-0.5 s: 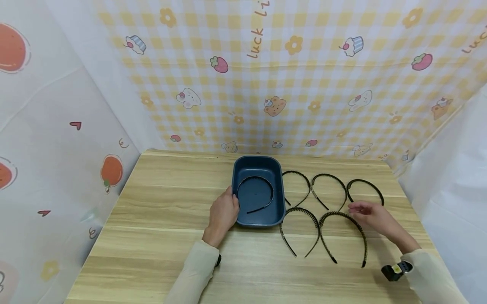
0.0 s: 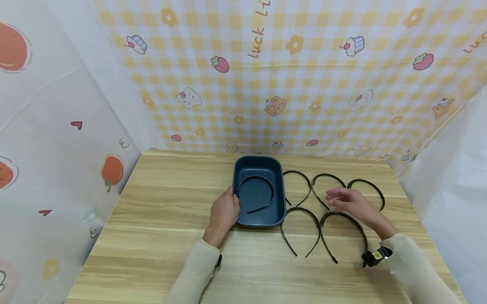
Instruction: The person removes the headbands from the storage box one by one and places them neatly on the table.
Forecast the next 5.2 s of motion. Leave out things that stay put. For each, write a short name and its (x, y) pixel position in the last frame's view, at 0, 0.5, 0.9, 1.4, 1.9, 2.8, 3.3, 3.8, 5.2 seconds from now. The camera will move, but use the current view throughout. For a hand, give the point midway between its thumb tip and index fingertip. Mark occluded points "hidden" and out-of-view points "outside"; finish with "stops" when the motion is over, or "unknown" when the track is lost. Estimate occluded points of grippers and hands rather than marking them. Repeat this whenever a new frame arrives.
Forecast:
thin black toothed headband: (256, 194) (256, 194) (256, 194) (256, 194) (256, 194) (254, 189) (252, 184) (252, 183) (255, 178)
right hand: (327, 199) (302, 193) (286, 192) (269, 189) (264, 185) (262, 184) (262, 181) stops

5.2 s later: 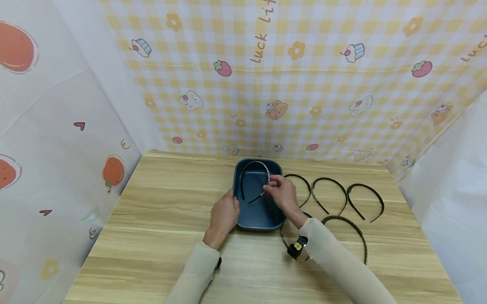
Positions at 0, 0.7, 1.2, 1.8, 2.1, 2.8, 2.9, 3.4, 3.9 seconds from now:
thin black toothed headband: (256, 181) (259, 184) (266, 184) (283, 186) (293, 186) (317, 196) (320, 197) (339, 207) (355, 213)
right hand: (263, 183) (273, 184) (283, 183) (300, 184) (309, 185) (334, 193) (337, 195) (355, 204) (372, 211)

